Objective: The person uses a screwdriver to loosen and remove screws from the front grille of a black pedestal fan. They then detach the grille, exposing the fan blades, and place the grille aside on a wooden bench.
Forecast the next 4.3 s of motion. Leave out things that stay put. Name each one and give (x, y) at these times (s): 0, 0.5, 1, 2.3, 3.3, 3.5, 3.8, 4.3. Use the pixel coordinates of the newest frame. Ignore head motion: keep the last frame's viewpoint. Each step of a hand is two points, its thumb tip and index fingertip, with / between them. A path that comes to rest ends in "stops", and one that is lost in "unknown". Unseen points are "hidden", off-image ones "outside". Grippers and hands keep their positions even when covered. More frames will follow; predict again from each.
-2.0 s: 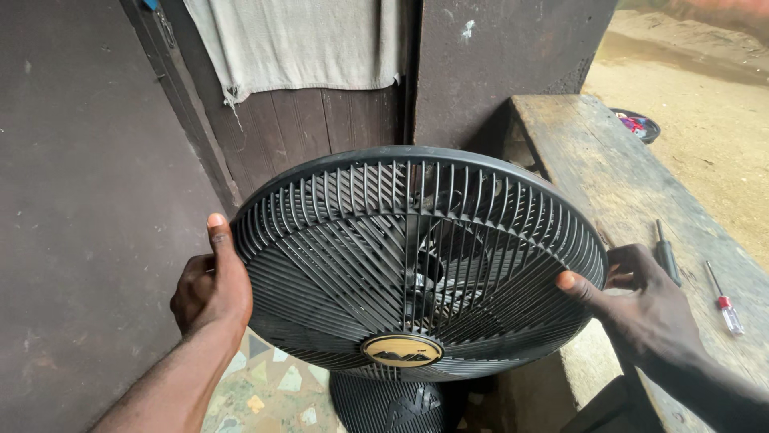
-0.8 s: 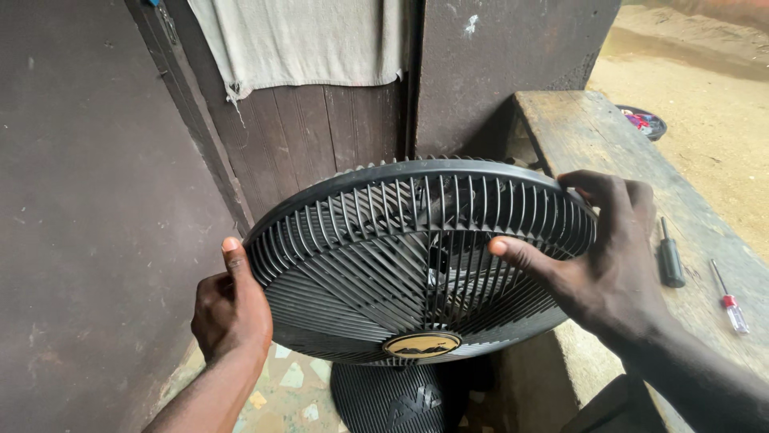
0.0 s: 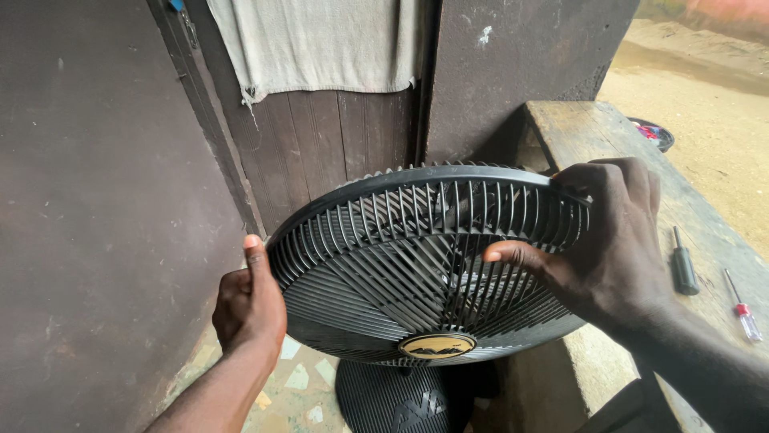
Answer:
left hand: (249, 236)/(267, 296) (244, 279)/(274, 323) (253, 285)/(289, 334) (250, 238)/(269, 265) (250, 262)/(267, 279) (256, 263)/(270, 281) (253, 249)/(260, 271) (255, 258)/(262, 255)
right hand: (498, 268)/(567, 184) (493, 270)/(563, 192) (493, 273)/(564, 199) (627, 272)/(606, 297) (611, 272)/(592, 284) (610, 273)/(595, 286) (602, 276)/(598, 285) (627, 246)/(609, 287)

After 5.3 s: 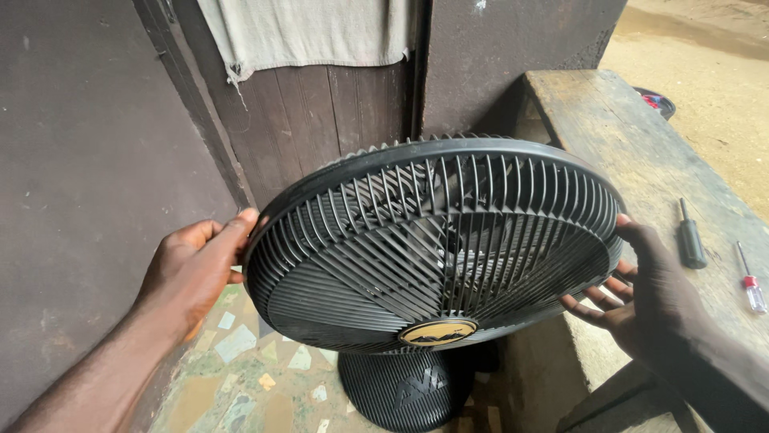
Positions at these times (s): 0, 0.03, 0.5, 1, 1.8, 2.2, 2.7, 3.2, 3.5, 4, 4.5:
black front fan grille with gold badge: (435, 247) (433, 249) (431, 273) (431, 273) (432, 264) (438, 272) (441, 268) (441, 257) (441, 258) (446, 271) (438, 257)
left hand: (248, 219)/(245, 257) (251, 216)/(245, 259) (288, 213)/(267, 246) (318, 238)/(294, 272) (326, 201)/(281, 252) (330, 223)/(278, 269) (323, 221)/(279, 269) (403, 187)/(346, 204) (404, 192)/(337, 210) (407, 213)/(337, 233) (388, 182)/(368, 174)
right hand: (614, 224)/(615, 264) (613, 223)/(613, 263) (610, 237)/(611, 259) (627, 255)/(611, 277) (645, 247)/(627, 248) (633, 246)/(612, 258) (629, 233)/(612, 245) (619, 237)/(603, 253) (613, 246)/(599, 266) (619, 245)/(609, 263) (628, 272)/(615, 273)

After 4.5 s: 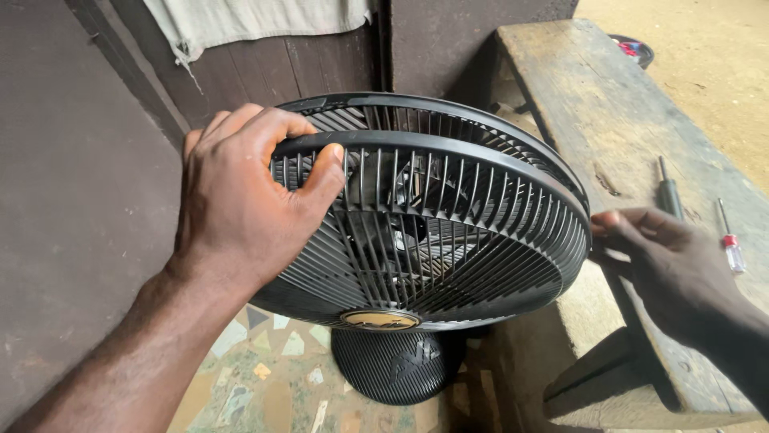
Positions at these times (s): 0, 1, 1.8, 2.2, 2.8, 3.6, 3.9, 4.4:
black front fan grille with gold badge: (402, 233) (403, 226) (412, 222) (422, 238) (410, 245) (395, 245) (397, 245) (384, 255)
left hand: (330, 158)/(307, 150) (318, 138)/(301, 125) (318, 129)/(302, 120) (361, 160)/(344, 143) (351, 164)/(303, 129) (469, 244)/(433, 197) (571, 337)/(576, 335) (550, 362)/(538, 333)
right hand: (607, 229)/(594, 231) (541, 304)/(534, 298) (549, 291)/(530, 285) (560, 292)/(531, 286) (597, 270)/(526, 320) (609, 269)/(534, 313) (604, 258)/(548, 312) (600, 257)/(544, 300)

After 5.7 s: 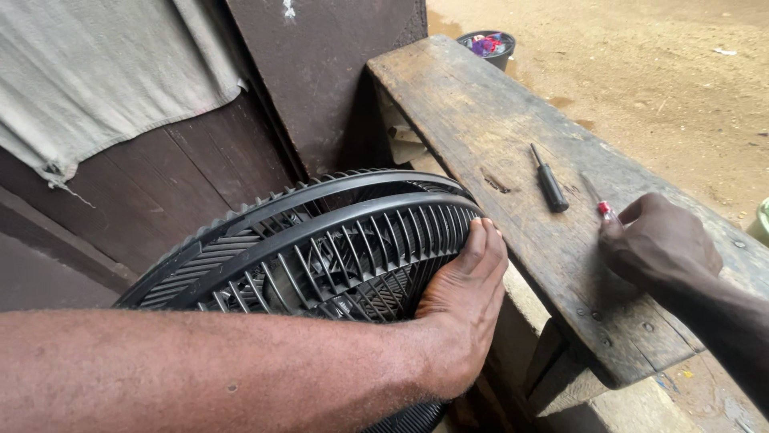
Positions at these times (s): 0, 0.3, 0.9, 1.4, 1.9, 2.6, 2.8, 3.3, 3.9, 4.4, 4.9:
black front fan grille with gold badge: (324, 301) (320, 277) (336, 283) (350, 278) (350, 264) (345, 278) (345, 287) (342, 278) stops
screwdriver with red and clear handle: (603, 208) (606, 217) (567, 244) (529, 294) (493, 299) (489, 306) (488, 308) (485, 313) (485, 314) (485, 310) (487, 317)
left hand: (454, 320)/(482, 260) (451, 332)/(482, 258) (455, 289)/(488, 218) (457, 234)/(467, 192) (447, 268)/(446, 186) (445, 298)/(455, 272) (444, 302)/(454, 266) (440, 290)/(432, 251) stops
right hand: (608, 232)/(622, 232) (614, 237)/(626, 248) (569, 236)/(564, 269) (531, 292)/(525, 303) (490, 297)/(482, 309) (470, 302)/(469, 314) (470, 303)/(464, 315) (487, 311)/(473, 317) (487, 307)/(470, 317) (488, 305)/(469, 315) (487, 318)/(476, 326)

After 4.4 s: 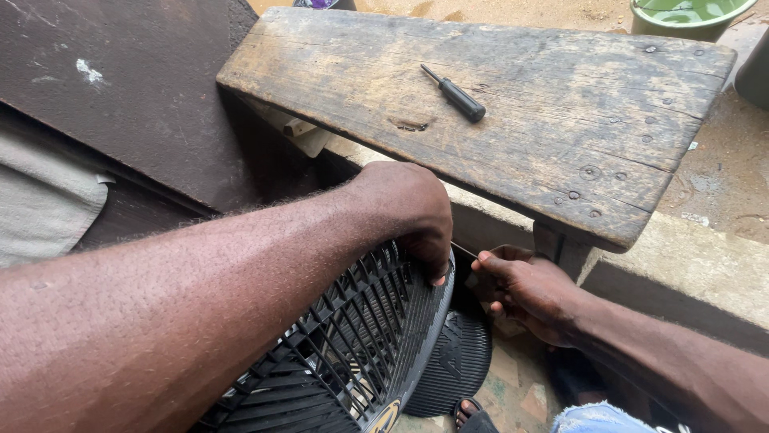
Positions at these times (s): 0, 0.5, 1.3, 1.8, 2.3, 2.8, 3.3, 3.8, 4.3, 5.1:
screwdriver with red and clear handle: (483, 261) (489, 265) (487, 265) (487, 264) (484, 267) (486, 265) (476, 261) (474, 268) (488, 282) (486, 275)
right hand: (483, 254)/(472, 272) (489, 264)/(484, 279) (487, 260)/(480, 278) (487, 263)/(480, 277) (483, 264)/(479, 280) (481, 262)/(476, 280) (475, 265)/(467, 263) (471, 265)/(474, 287) (484, 275)/(474, 281) (484, 268)/(468, 262)

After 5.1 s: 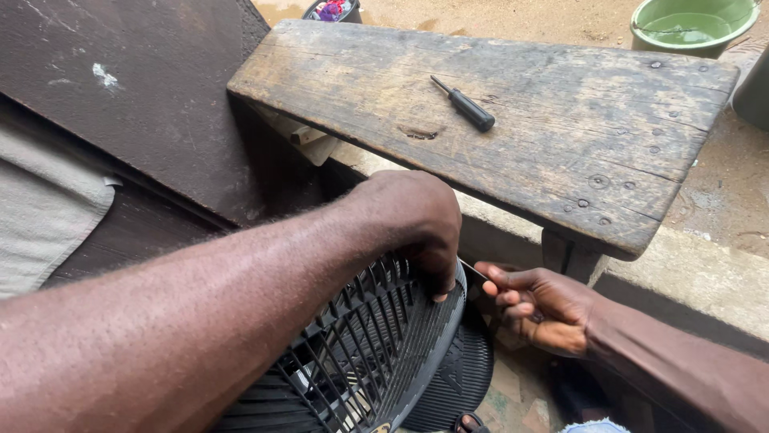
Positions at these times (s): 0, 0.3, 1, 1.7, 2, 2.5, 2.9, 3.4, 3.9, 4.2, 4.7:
screwdriver with red and clear handle: (495, 285) (492, 275) (488, 271) (515, 280) (484, 270) (488, 272) (492, 281) (488, 283) (507, 293) (507, 298) (496, 283)
right hand: (494, 279)/(477, 273) (491, 278)/(477, 269) (500, 290)/(480, 270) (496, 262)/(488, 270) (488, 272)/(485, 279) (487, 274)/(485, 293) (491, 276)/(480, 297) (489, 282)/(484, 301) (492, 279)/(485, 295) (484, 285)/(486, 295) (483, 283)/(491, 295)

